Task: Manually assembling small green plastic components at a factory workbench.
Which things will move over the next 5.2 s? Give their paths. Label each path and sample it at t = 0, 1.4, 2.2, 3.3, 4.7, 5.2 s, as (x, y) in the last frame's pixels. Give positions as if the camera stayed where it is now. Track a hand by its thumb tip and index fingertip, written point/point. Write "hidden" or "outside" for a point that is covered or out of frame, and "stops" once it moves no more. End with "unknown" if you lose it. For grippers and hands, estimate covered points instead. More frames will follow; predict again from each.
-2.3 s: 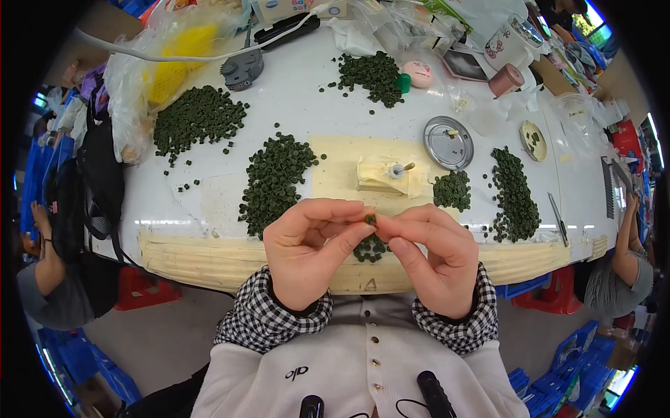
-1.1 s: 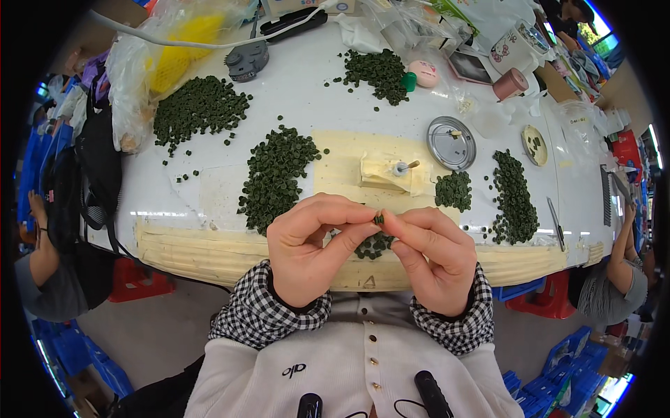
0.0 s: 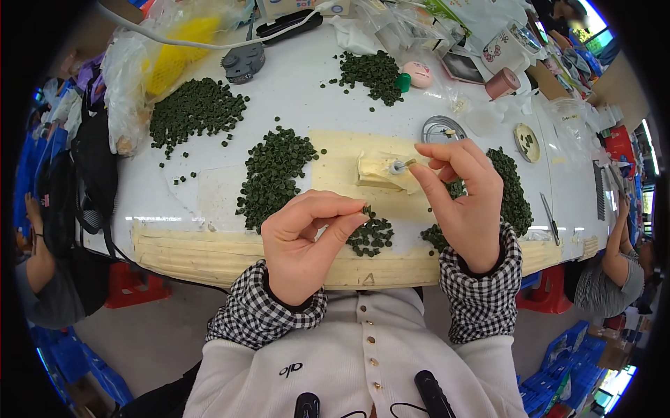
wooden-handled glue needle: (409, 163) (423, 165) (403, 157) stops
small green plastic assembly: (365, 210) (375, 218) (364, 210) (372, 216) (374, 219) (424, 235)
right hand: (421, 168)/(426, 149) (430, 161)/(437, 161) (380, 236)/(370, 204) (390, 241)/(378, 212) (393, 242)/(380, 215) (434, 232)/(439, 226)

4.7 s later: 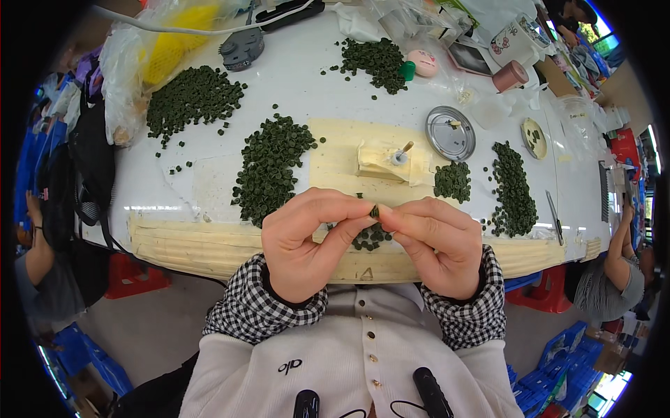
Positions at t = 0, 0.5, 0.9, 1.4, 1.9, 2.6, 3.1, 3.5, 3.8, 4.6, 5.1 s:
small green plastic assembly: (375, 212) (427, 229) hidden hidden hidden hidden hidden hidden hidden hidden hidden
small green plastic cap: hidden hidden hidden hidden (361, 215) (377, 218) (378, 221) (378, 221) (377, 222) (373, 211) (374, 208)
small green plastic disc: hidden hidden hidden hidden hidden (402, 219) (383, 222) (381, 222) (380, 223) (375, 213) (376, 209)
right hand: (394, 236)/(380, 208) (437, 226)/(442, 220) (432, 227)/(437, 223) (420, 231)/(423, 223) (399, 239)/(396, 223) (400, 233)/(392, 206) (389, 229)/(383, 203) (389, 230)/(381, 206) (390, 229)/(379, 207) (386, 236)/(381, 214) (389, 231)/(379, 207)

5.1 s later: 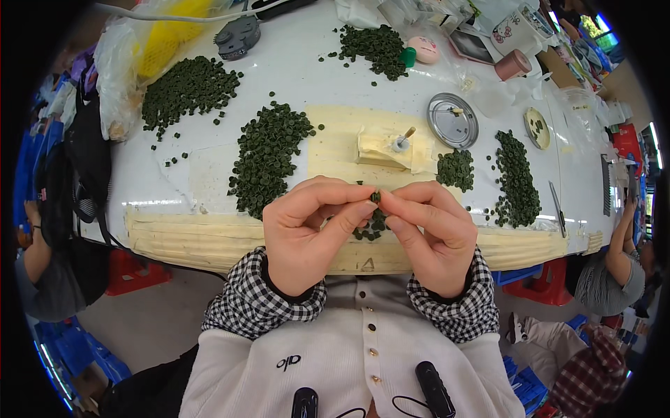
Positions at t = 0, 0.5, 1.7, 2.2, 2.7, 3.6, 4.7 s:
wooden-handled glue needle: (408, 133) (408, 133) (414, 188) (433, 139) (405, 136) (410, 134) (410, 134)
left hand: (364, 211)/(369, 191) (363, 213)/(371, 195) (365, 211)/(368, 193) (360, 209)/(366, 194) (362, 210)/(367, 190) (365, 212)/(370, 195) (286, 192)/(284, 183)
right hand: (390, 221)/(380, 195) (390, 225)/(382, 199) (416, 189)/(417, 174) (436, 141)/(443, 137) (417, 140)/(424, 133) (400, 225)/(382, 194) (423, 217)/(432, 214)

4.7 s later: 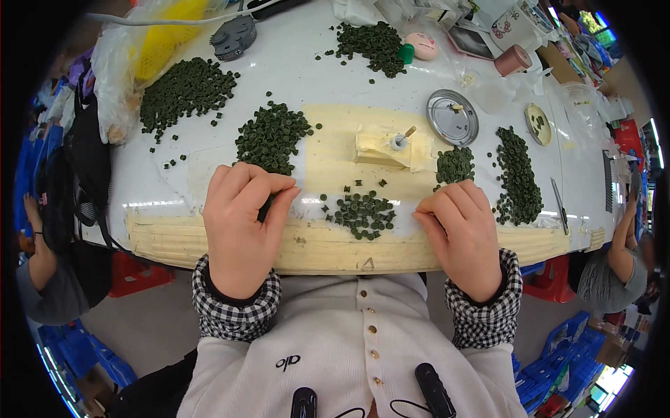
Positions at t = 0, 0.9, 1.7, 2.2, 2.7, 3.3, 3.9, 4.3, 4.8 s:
small green plastic cap: hidden hidden hidden (250, 172) (287, 163) (314, 173) (341, 184) (377, 202) (380, 205)
small green plastic disc: hidden hidden hidden hidden (423, 193) (420, 197) (416, 203) (405, 200) (388, 204)
left hand: (285, 192)/(282, 183) (287, 188)/(283, 181) (280, 183)/(279, 177) (238, 177)/(251, 155) (268, 168)/(299, 136) (287, 166)/(310, 139) (328, 194)/(346, 160) (369, 214)/(372, 189) (371, 219)/(370, 195)
right hand: (424, 215)/(432, 213) (410, 215)/(407, 200) (413, 211)/(406, 194) (419, 201)/(420, 189) (424, 198)/(431, 189) (423, 197)/(427, 183) (415, 212)/(414, 196) (409, 213)/(402, 195) (393, 212)/(397, 200)

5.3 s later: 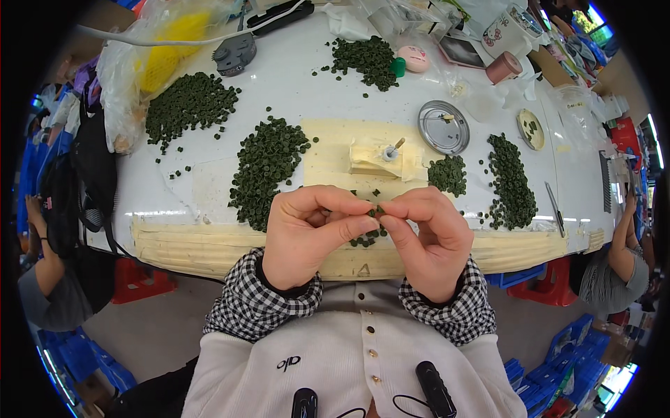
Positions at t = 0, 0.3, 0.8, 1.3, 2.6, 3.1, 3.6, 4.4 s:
small green plastic cap: (373, 212) (375, 209) (378, 215) (375, 230) (374, 241) (374, 224) (368, 214) (372, 211)
small green plastic disc: (379, 212) (378, 208) (381, 214) (377, 229) (376, 241) (376, 225) (370, 215) (374, 211)
left hand: (366, 225)/(364, 206) (365, 225)/(364, 205) (368, 230)/(368, 211) (373, 241)/(366, 225) (372, 251)/(361, 239) (364, 235)/(365, 216) (358, 225)/(361, 207) (358, 219)/(364, 201)
right hand: (383, 221)/(385, 207) (383, 225)/(381, 204) (383, 223)/(382, 211) (381, 230)/(384, 217) (380, 237)/(381, 227) (386, 233)/(383, 217) (383, 234)/(375, 212) (384, 230)/(378, 202)

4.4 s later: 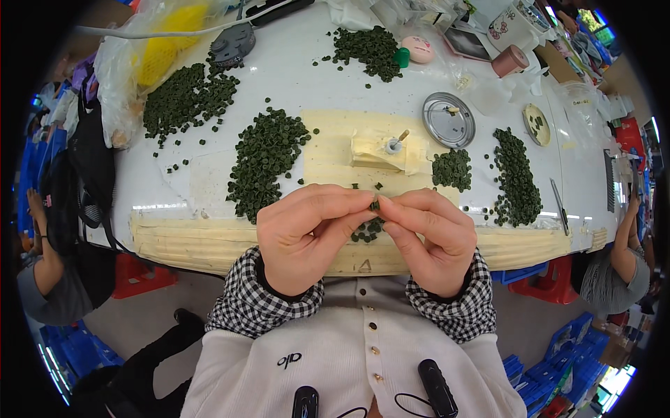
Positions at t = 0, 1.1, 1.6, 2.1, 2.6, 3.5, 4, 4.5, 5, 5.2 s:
wooden-handled glue needle: (402, 136) (404, 135) (412, 185) (406, 184) (392, 135) stops
right hand: (386, 226)/(380, 197) (413, 143)/(419, 125) (418, 185)/(413, 174) (411, 182)/(403, 174) (412, 146)/(415, 131) (389, 228)/(373, 195) (391, 231)/(377, 195) (397, 229)/(379, 200) (400, 230)/(384, 202) (394, 231)/(383, 202)

